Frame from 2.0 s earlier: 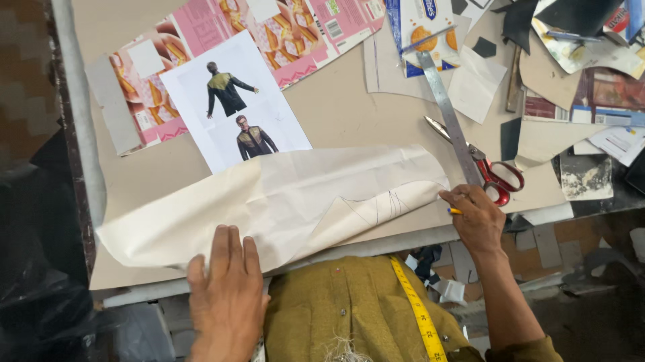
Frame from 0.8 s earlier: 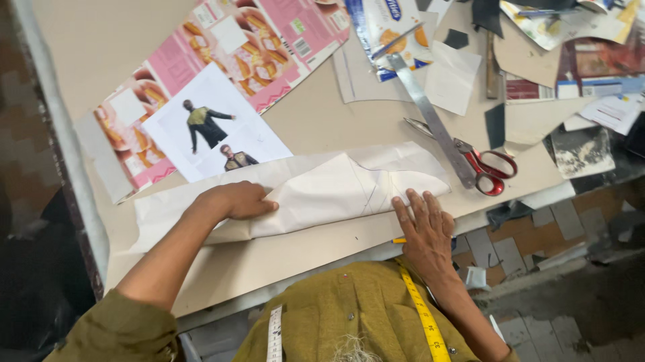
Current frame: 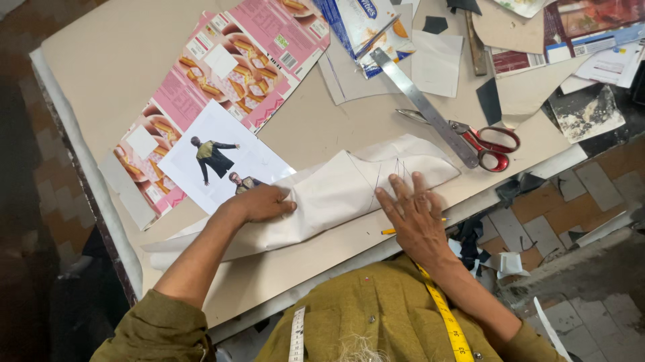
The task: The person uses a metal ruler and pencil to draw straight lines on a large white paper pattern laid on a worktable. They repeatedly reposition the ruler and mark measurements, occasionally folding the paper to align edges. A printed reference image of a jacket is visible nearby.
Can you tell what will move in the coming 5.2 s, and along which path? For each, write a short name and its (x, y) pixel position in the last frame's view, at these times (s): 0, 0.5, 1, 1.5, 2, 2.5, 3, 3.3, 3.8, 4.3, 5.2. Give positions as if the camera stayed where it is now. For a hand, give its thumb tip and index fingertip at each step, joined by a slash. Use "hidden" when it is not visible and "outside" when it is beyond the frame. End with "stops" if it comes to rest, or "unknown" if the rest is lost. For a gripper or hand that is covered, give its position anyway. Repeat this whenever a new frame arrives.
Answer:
white paper sleeve pattern: (307, 206) (304, 208) (302, 206) (300, 211) (301, 207) (297, 203) (304, 201) (295, 202) (239, 189) (266, 219) (252, 231)
yellow pencil: (393, 230) (475, 190) (484, 191) (477, 193) (418, 233) (416, 229) (419, 226) (468, 198) (450, 157) (430, 154) (391, 160)
left hand: (293, 207)/(281, 209) (283, 206)/(267, 209) (288, 200)/(271, 206) (282, 198)/(267, 202) (281, 196)/(266, 200) (279, 194)/(264, 200) (285, 192)/(261, 204) (269, 218)/(253, 224) (179, 152)/(172, 142) (327, 221)/(320, 185) (307, 236)/(293, 205)
right hand: (412, 212)/(385, 188) (454, 198)/(453, 182) (452, 188)/(458, 191) (456, 187)/(460, 182) (429, 219)/(415, 195) (429, 217)/(415, 191) (433, 213)/(415, 187) (462, 193)/(463, 157) (411, 168)/(417, 165) (412, 160)/(424, 150) (402, 163)/(383, 134)

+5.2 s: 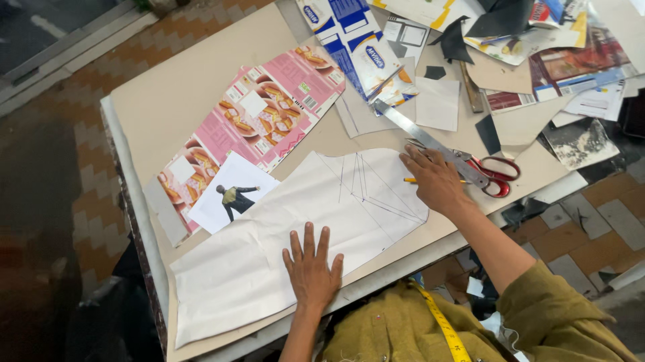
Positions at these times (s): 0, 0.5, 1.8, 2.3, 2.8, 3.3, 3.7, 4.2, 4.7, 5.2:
yellow pencil: (414, 180) (421, 198) (232, 168) (452, 79) (548, 127) (526, 136) (505, 212) (532, 253) (500, 298) (494, 298)
metal ruler: (431, 143) (431, 143) (431, 143) (431, 143) (431, 143) (431, 143) (449, 161) (452, 189) (419, 257) (416, 253)
printed jacket reference sheet: (235, 197) (235, 197) (197, 220) (324, 118) (490, 88) (473, 106) stops
left hand: (340, 256)/(326, 226) (336, 265)/(322, 236) (322, 268)/(306, 250) (332, 281)/(321, 255) (342, 274)/(331, 245) (339, 280)/(329, 252) (343, 287)/(333, 258) (346, 271)/(339, 252) (380, 259)/(363, 243) (384, 254)/(368, 233)
right hand: (424, 182)/(404, 157) (432, 195)/(410, 166) (238, 192)/(234, 163) (429, 60)/(430, 58) (549, 99)/(541, 96) (509, 143)/(505, 140) (486, 222)/(503, 201) (505, 258)/(511, 247) (486, 300)/(480, 269) (485, 303)/(470, 272)

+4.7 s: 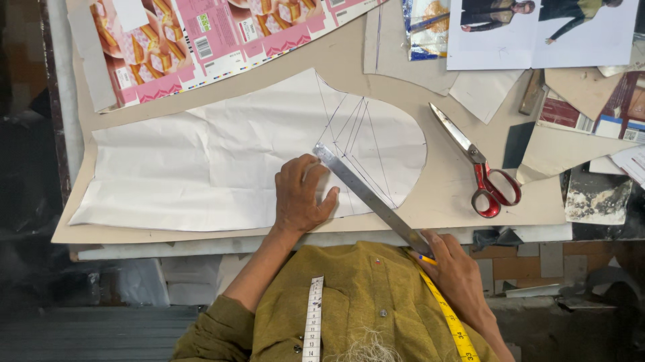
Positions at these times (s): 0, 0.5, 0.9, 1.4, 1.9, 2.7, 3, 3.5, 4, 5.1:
left hand: (335, 190)/(324, 169) (340, 187)/(333, 161) (342, 186)/(334, 158) (340, 184)/(334, 158) (340, 182)/(329, 153) (346, 182)/(329, 155) (347, 184)/(329, 155) (347, 182)/(328, 154) (366, 201)/(323, 150) (365, 200)/(321, 150)

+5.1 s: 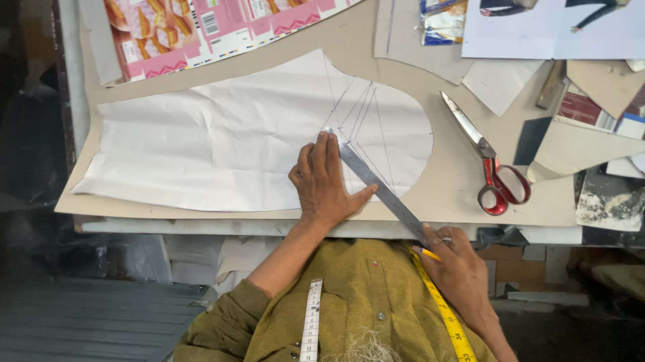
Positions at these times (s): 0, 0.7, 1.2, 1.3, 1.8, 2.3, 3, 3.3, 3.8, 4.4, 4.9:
right hand: (420, 253)/(427, 227) (417, 254)/(416, 232) (415, 254)/(414, 232) (416, 253)/(414, 232) (417, 254)/(415, 233) (418, 256)/(416, 232) (419, 254)/(418, 231) (422, 256)/(419, 231) (421, 255)/(419, 233) (420, 251)/(420, 228) (424, 247)/(423, 225)

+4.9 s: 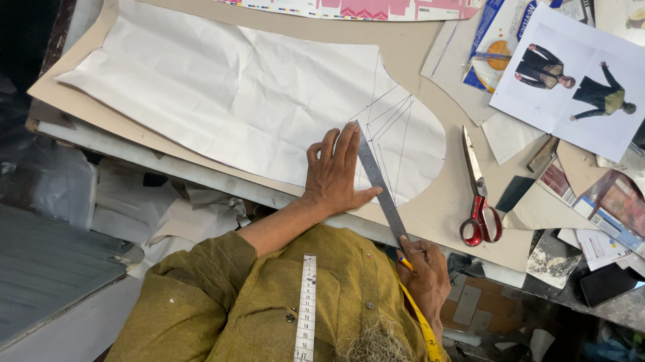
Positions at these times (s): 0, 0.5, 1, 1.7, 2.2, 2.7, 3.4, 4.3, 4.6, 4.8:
yellow pencil: (406, 263) (406, 264) (396, 272) (405, 264) (406, 265) (407, 266) (480, 254) (393, 162) (409, 165) (404, 209)
left hand: (374, 193)/(353, 129) (375, 192)/(353, 127) (373, 175)/(356, 127) (373, 188)/(355, 127) stops
right hand: (397, 258)/(404, 239) (398, 258)/(404, 239) (396, 265)/(394, 243) (403, 253)/(403, 234) (402, 252)/(402, 235) (402, 255)/(403, 237) (514, 257)/(472, 235) (387, 160)/(387, 151) (396, 169)/(393, 157) (388, 211)/(393, 199)

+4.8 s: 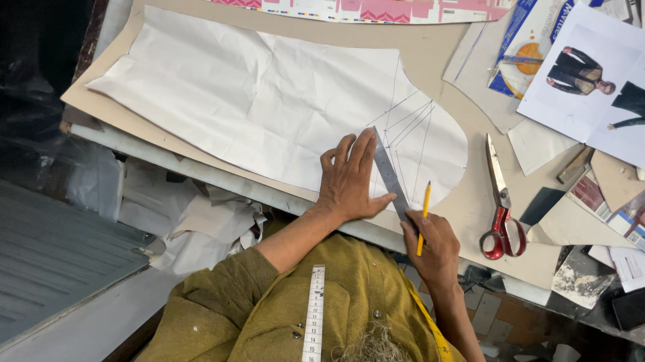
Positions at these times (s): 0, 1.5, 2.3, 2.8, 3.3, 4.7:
white paper sleeve pattern: (285, 106) (285, 106) (285, 106) (285, 106) (327, 147) (323, 130)
yellow pencil: (423, 218) (412, 165) (463, 255) (439, 259) (451, 226) (402, 169)
metal ruler: (397, 193) (401, 199) (403, 200) (399, 189) (455, 154) (413, 107)
left hand: (390, 197)/(370, 135) (390, 198)/(373, 136) (390, 197)/(375, 134) (361, 150)/(356, 106) (381, 151)/(378, 109) (396, 136)/(428, 81)
right hand: (406, 221)/(411, 208) (406, 160)/(403, 153) (452, 237)/(449, 245) (436, 263)/(444, 254) (426, 222)/(421, 226) (381, 172)/(395, 181)

